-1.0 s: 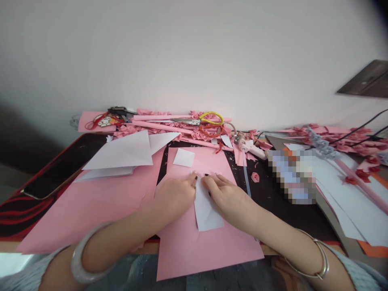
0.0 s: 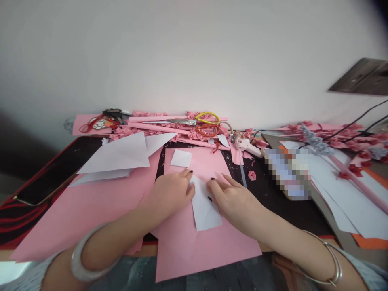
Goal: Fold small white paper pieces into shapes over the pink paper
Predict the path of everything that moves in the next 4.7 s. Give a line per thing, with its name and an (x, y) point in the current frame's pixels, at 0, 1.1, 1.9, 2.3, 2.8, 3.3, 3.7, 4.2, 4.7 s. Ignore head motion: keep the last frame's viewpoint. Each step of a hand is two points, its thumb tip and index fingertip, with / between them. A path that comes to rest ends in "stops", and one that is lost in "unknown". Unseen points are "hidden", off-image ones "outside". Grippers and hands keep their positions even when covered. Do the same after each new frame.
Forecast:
white paper piece with a pointed end: (205, 207) (200, 183) (201, 181) (202, 186) (203, 190) (201, 192) (201, 196) (201, 197) (202, 189)
left hand: (191, 184)/(193, 174) (193, 168)/(190, 148) (199, 175)/(199, 158) (202, 176)/(205, 173) (202, 177)/(202, 184) (201, 178)/(199, 186) (202, 182)/(201, 187) (199, 176)/(199, 185) (195, 175)/(202, 175)
right hand: (219, 192)/(212, 190) (209, 168)/(209, 165) (209, 172)/(205, 164) (208, 172)/(205, 166) (205, 174)/(206, 174) (207, 171)/(212, 179) (207, 174)/(216, 184) (208, 178)/(210, 185) (211, 174)/(205, 178)

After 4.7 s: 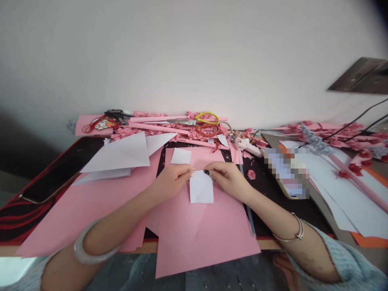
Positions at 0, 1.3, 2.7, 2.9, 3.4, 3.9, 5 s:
white paper piece with a pointed end: (201, 188) (197, 186) (196, 183) (194, 175) (198, 176) (202, 158) (206, 178)
left hand: (194, 173)/(201, 174) (192, 171)/(195, 175) (191, 167)/(194, 172) (188, 161)/(190, 163) (193, 162)/(198, 170) (197, 170)/(193, 153) (195, 167)/(196, 163)
right hand: (210, 173)/(204, 176) (212, 171)/(206, 176) (213, 169)/(211, 176) (217, 163)/(212, 162) (209, 169)/(204, 171) (212, 161)/(217, 155) (212, 164)/(214, 172)

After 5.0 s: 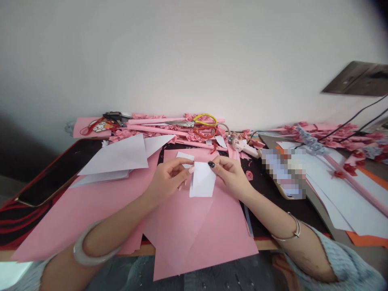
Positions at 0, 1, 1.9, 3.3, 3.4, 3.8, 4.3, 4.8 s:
white paper piece with a pointed end: (203, 179) (204, 182) (193, 178) (204, 184) (204, 185) (207, 176) (202, 183) (198, 189)
left hand: (192, 169)/(194, 164) (191, 166)/(194, 165) (188, 167)/(191, 169) (195, 170)/(198, 171) (195, 170)/(200, 173) (185, 161)/(189, 159) unknown
right hand: (209, 165)/(212, 173) (209, 167)/(208, 172) (218, 163)/(213, 168) (207, 169)/(204, 172) (207, 170)/(203, 173) (212, 165)/(210, 169) (215, 167)/(209, 171) (209, 172)/(205, 177)

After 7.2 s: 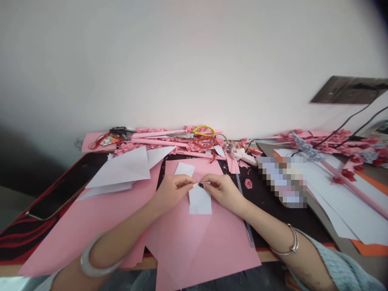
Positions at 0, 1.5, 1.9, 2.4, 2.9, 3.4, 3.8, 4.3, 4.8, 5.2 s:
white paper piece with a pointed end: (200, 200) (201, 194) (196, 192) (198, 193) (201, 199) (195, 202) (191, 190) (201, 192) (197, 198) (194, 189)
left hand: (196, 184)/(198, 187) (197, 199)/(204, 174) (192, 180)/(195, 180) (195, 187)/(197, 172) (194, 184)/(196, 183) (195, 185)/(197, 190) (187, 178)/(190, 180) (182, 173)/(186, 174) (192, 183)/(196, 173) (188, 179)/(192, 173)
right hand: (204, 185)/(199, 188) (206, 178)/(201, 175) (204, 182)/(200, 182) (206, 181)/(199, 169) (205, 182)/(203, 186) (204, 187)/(200, 191) (213, 174)/(208, 175) (208, 179)/(206, 184) (203, 181)/(197, 179) (196, 220)/(190, 175)

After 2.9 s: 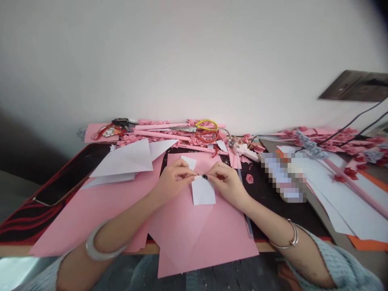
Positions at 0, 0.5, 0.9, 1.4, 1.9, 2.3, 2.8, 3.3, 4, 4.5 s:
white paper piece with a pointed end: (203, 191) (197, 194) (194, 183) (203, 184) (200, 190) (196, 181) (200, 164) (197, 179) (193, 174) (207, 176)
left hand: (196, 177)/(199, 176) (197, 178)/(199, 182) (189, 170)/(193, 173) (185, 165)/(189, 167) (194, 176)/(199, 166) (190, 171)/(195, 166) (196, 179)/(190, 152) (194, 176)/(198, 173) (188, 171)/(193, 174) (183, 164)/(187, 162)
right hand: (207, 175)/(205, 179) (206, 180)/(202, 183) (215, 168)/(211, 168) (210, 172)/(208, 177) (206, 174)/(200, 172) (198, 211)/(193, 167) (212, 168)/(216, 151) (209, 173)/(204, 174) (216, 169)/(209, 167) (216, 166)/(215, 171)

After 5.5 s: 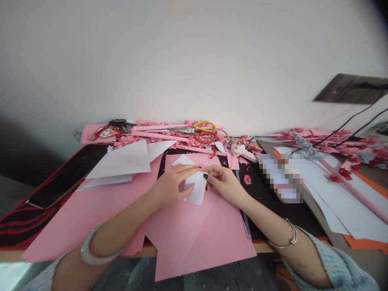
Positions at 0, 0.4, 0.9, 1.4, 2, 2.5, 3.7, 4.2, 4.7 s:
white paper piece with a pointed end: (196, 188) (197, 185) (197, 185) (199, 165) (198, 180) (196, 181) (195, 184) (197, 186) (198, 194)
left hand: (192, 185)/(201, 169) (187, 187)/(202, 168) (185, 180)/(200, 168) (181, 167)/(183, 156) (188, 181)/(196, 176) (186, 186)/(197, 182) (188, 184)/(195, 181) (189, 187)/(197, 178) (194, 183)/(198, 177)
right hand: (206, 177)/(200, 174) (208, 176)/(201, 172) (209, 176)/(202, 168) (210, 171)/(209, 168) (211, 177)/(206, 182) (213, 184)/(200, 176) (208, 189)/(196, 182) (208, 195)/(195, 179) (211, 177)/(208, 179)

